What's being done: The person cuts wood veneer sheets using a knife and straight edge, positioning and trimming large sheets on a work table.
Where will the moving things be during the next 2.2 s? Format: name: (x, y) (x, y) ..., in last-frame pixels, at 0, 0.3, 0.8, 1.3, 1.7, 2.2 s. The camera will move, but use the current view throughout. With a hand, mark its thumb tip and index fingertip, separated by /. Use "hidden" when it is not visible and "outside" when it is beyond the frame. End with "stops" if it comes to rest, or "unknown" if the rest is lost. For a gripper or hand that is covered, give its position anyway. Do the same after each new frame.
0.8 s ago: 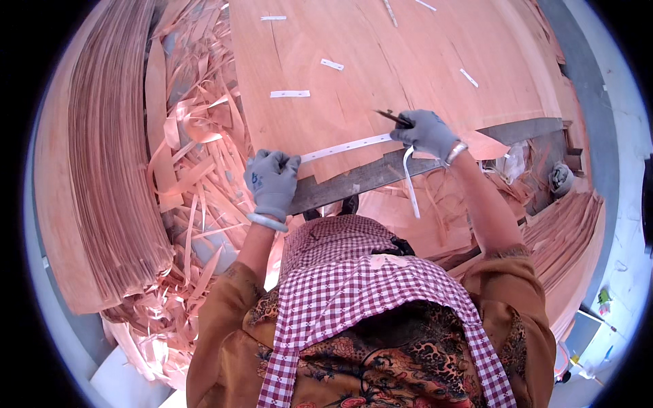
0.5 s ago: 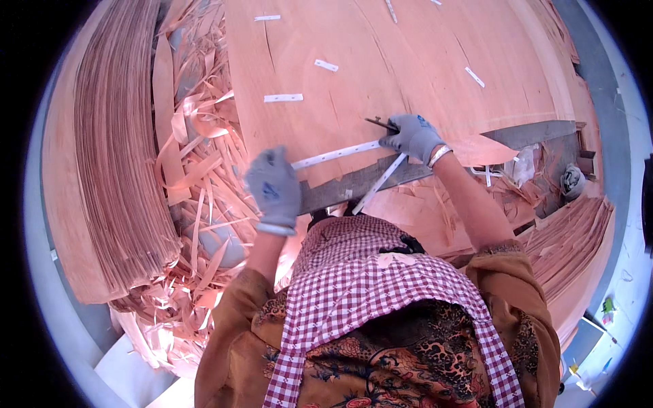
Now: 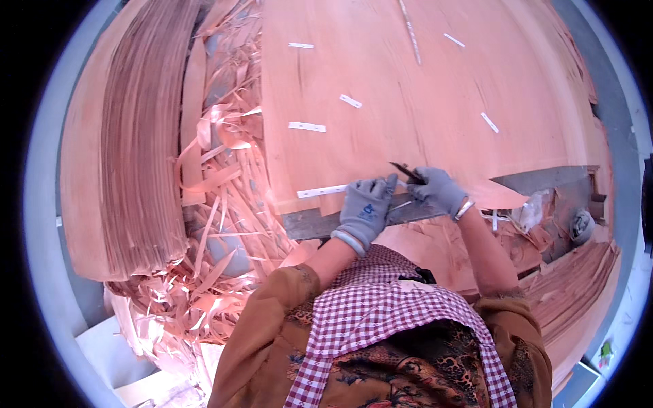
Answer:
dark utility knife: (409, 173) (439, 177) (396, 188) (364, 194) (339, 198) (408, 189)
long white perforated tape strip: (401, 205) (409, 212) (383, 230) (284, 248) (245, 241) (238, 242)
left hand: (394, 206)/(392, 177) (392, 218)/(382, 179) (345, 222)/(337, 205) (259, 236)/(253, 220) (322, 210)/(324, 184) (329, 213)/(323, 186)
right hand: (406, 190)/(412, 189) (428, 196)/(423, 195) (389, 208)/(384, 202) (371, 203)/(366, 193) (361, 213)/(353, 199) (419, 198)/(418, 187)

